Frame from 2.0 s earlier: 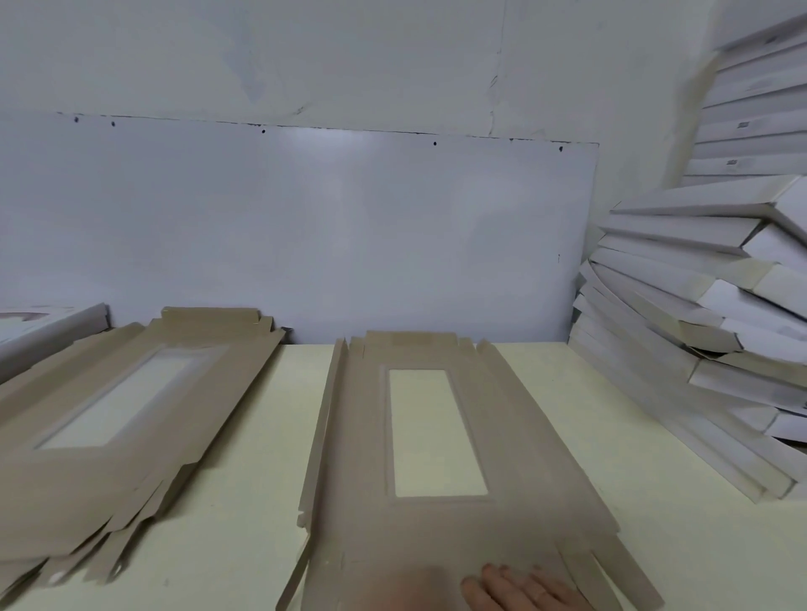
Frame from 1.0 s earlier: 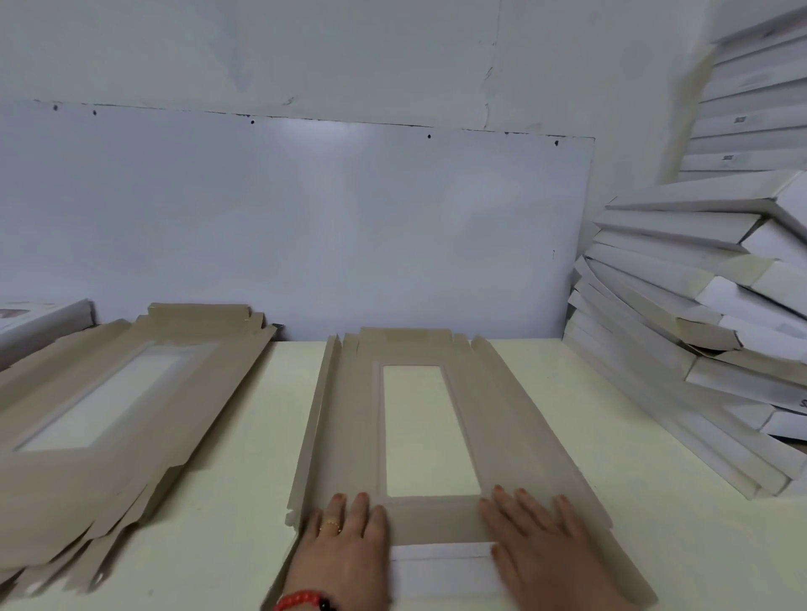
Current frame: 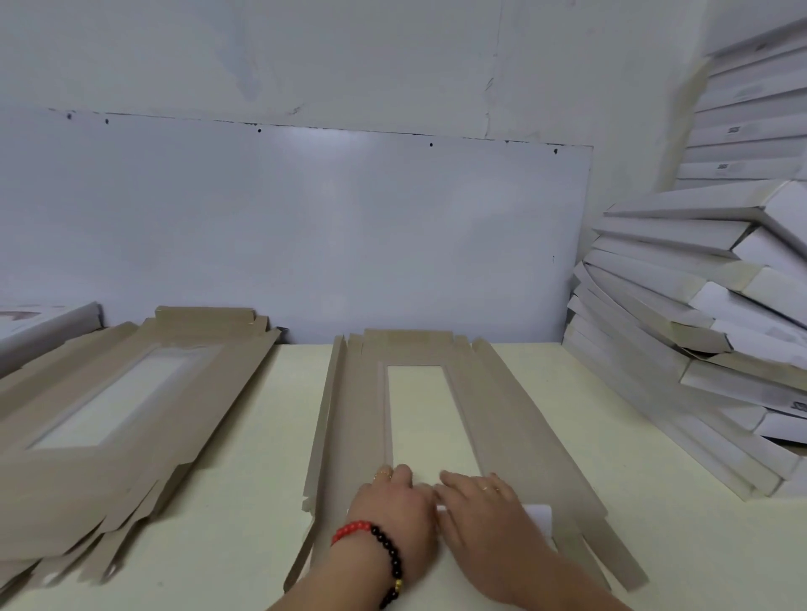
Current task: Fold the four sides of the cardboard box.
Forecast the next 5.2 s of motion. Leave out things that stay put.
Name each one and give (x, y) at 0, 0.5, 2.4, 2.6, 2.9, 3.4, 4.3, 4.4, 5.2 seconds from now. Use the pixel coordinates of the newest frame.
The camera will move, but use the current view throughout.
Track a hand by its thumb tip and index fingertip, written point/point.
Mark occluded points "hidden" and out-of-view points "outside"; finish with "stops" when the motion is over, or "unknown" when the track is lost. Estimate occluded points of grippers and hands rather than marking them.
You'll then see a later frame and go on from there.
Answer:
cardboard box blank with window: (430, 431) (427, 426) (428, 426) (436, 430) (451, 429) (461, 419) (422, 414) (427, 417) (437, 418)
left hand: (420, 515)/(418, 498) (398, 496)/(390, 461) (395, 509)/(410, 498) (396, 509)/(406, 498) (380, 489)/(394, 482) (438, 482)/(460, 460) (339, 534)/(384, 487) (367, 533)/(398, 503) (395, 480)/(398, 441)
right hand: (437, 550)/(435, 524) (482, 495)/(474, 457) unknown

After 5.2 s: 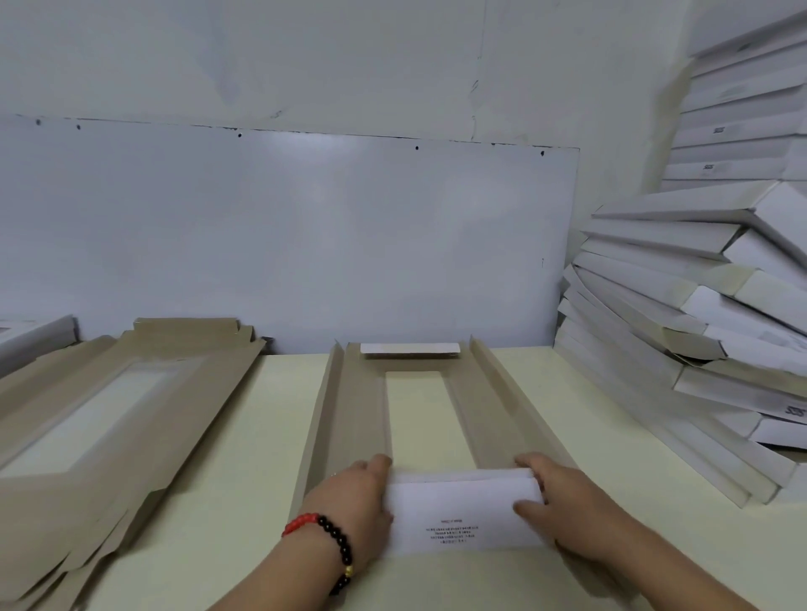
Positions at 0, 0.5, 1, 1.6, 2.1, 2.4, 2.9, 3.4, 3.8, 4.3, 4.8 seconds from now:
left hand: (383, 499)/(387, 457) (425, 523)/(419, 477) (366, 538)/(361, 495) (398, 485)/(364, 438) (411, 554)/(411, 528) unknown
right hand: (515, 496)/(511, 452) (443, 513)/(441, 537) (537, 498)/(522, 457) (523, 478)/(517, 456) outside/(487, 549) unknown

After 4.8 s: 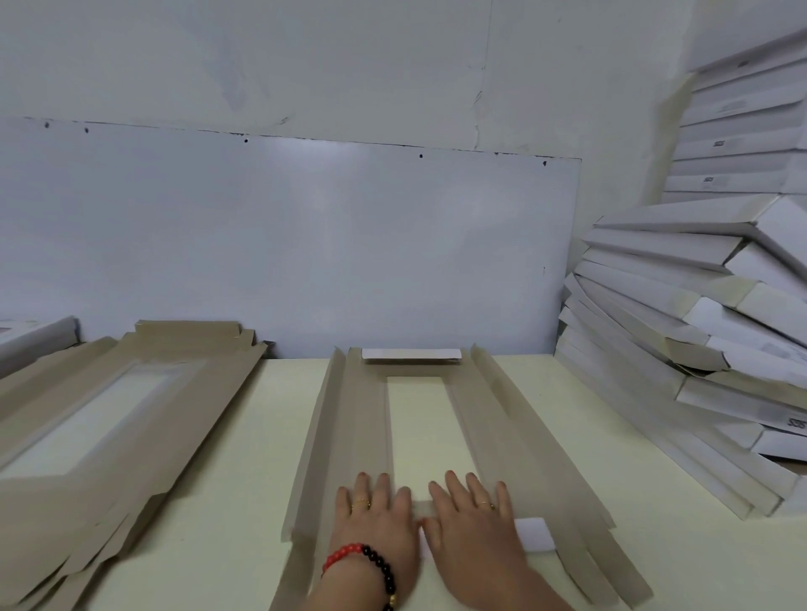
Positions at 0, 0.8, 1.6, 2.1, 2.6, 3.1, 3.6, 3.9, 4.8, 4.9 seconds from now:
left hand: (409, 514)/(401, 479) (355, 496)/(358, 477) (379, 584)/(365, 561) unknown
right hand: (427, 509)/(430, 471) (549, 496)/(531, 478) (508, 552)/(494, 523) unknown

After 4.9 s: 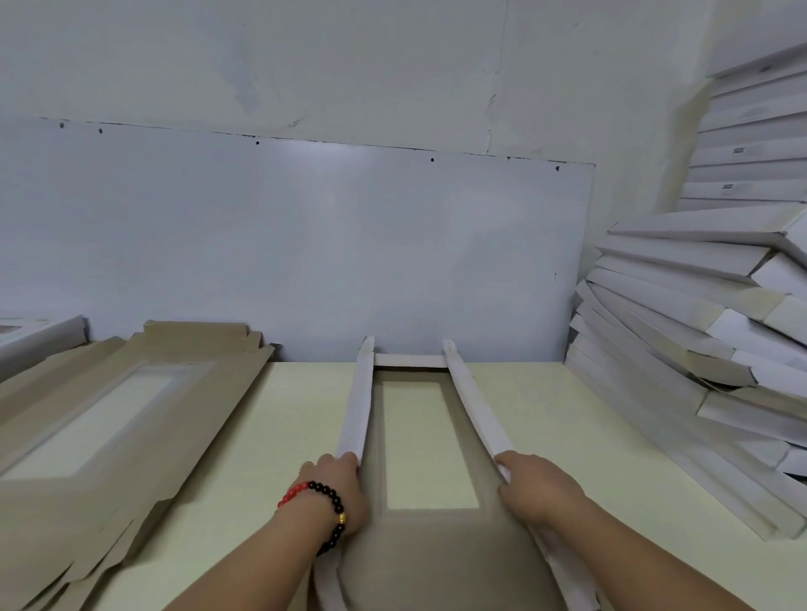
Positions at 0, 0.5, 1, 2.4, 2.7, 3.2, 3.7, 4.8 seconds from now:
left hand: (348, 494)/(354, 475) (337, 490)/(346, 478) (350, 505)/(363, 512) outside/(379, 553) (352, 537)/(366, 533) (344, 558)/(377, 554) (354, 582)/(376, 557) (384, 543)/(370, 554)
right hand: (511, 480)/(494, 458) (519, 481)/(507, 475) (526, 495)/(505, 496) (513, 542)/(498, 536) (525, 541)/(492, 523) outside/(519, 559) outside/(507, 535) (518, 554)/(518, 551)

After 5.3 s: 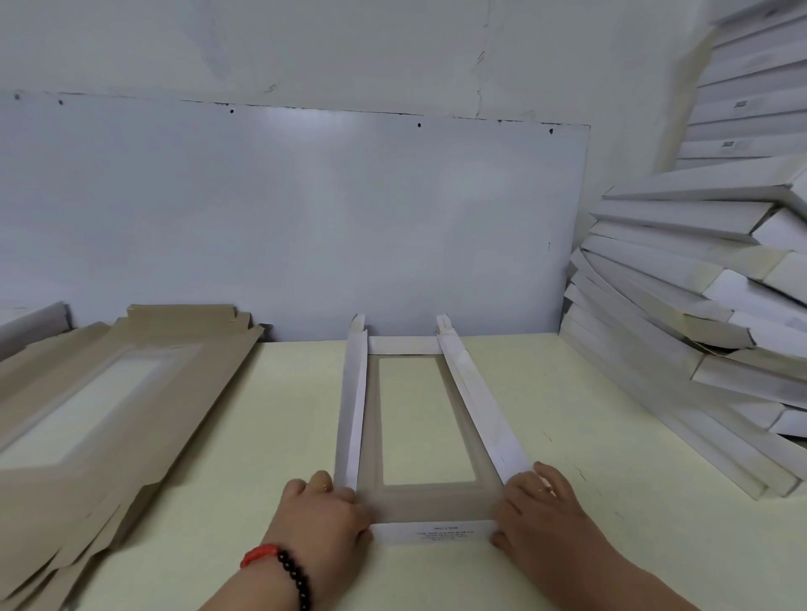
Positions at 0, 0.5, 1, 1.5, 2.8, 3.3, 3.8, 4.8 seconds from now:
cardboard box blank with window: (421, 425) (421, 424) (421, 424) (423, 424) (419, 422) (418, 421) (402, 422) (402, 421)
left hand: (365, 510)/(372, 501) (375, 534)/(381, 546) (300, 609)/(324, 577) (347, 545)/(350, 542) (350, 547)/(348, 544) (424, 513)/(411, 491) (460, 456)/(457, 447) (487, 499)/(484, 509)
right hand: (497, 532)/(517, 532) (445, 564)/(459, 539) (527, 570)/(534, 542) (440, 510)/(456, 528) (370, 520)/(359, 511) (483, 531)/(499, 492) (488, 528)/(495, 510) (483, 520)/(487, 455)

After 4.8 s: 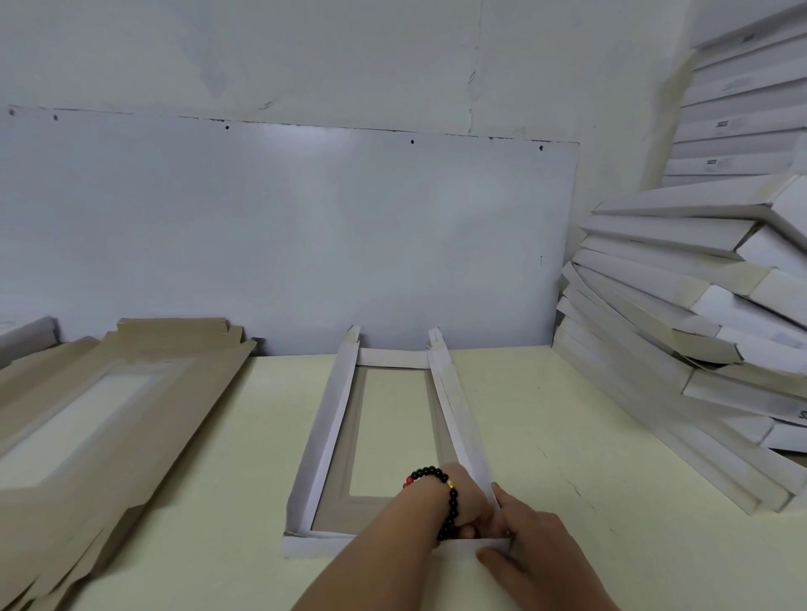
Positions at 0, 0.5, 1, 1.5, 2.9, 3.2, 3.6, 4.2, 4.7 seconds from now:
cardboard box blank with window: (395, 437) (392, 436) (393, 433) (391, 435) (404, 439) (403, 439) (404, 438) (405, 440) (422, 444)
left hand: (481, 517)/(478, 528) (454, 464)/(452, 443) (459, 481)/(459, 479) (453, 532)/(469, 513) (452, 547)/(445, 538) (436, 545)/(454, 525) (434, 547)/(450, 525) (454, 536)/(457, 519) (370, 540)/(377, 535)
right hand: (477, 540)/(481, 472) (482, 551)/(493, 539) (497, 583)/(490, 558) (497, 510)/(463, 501) (485, 530)/(464, 525) (483, 531)/(458, 521) (499, 518)/(482, 541) (509, 512)/(478, 517) (467, 553)/(471, 536)

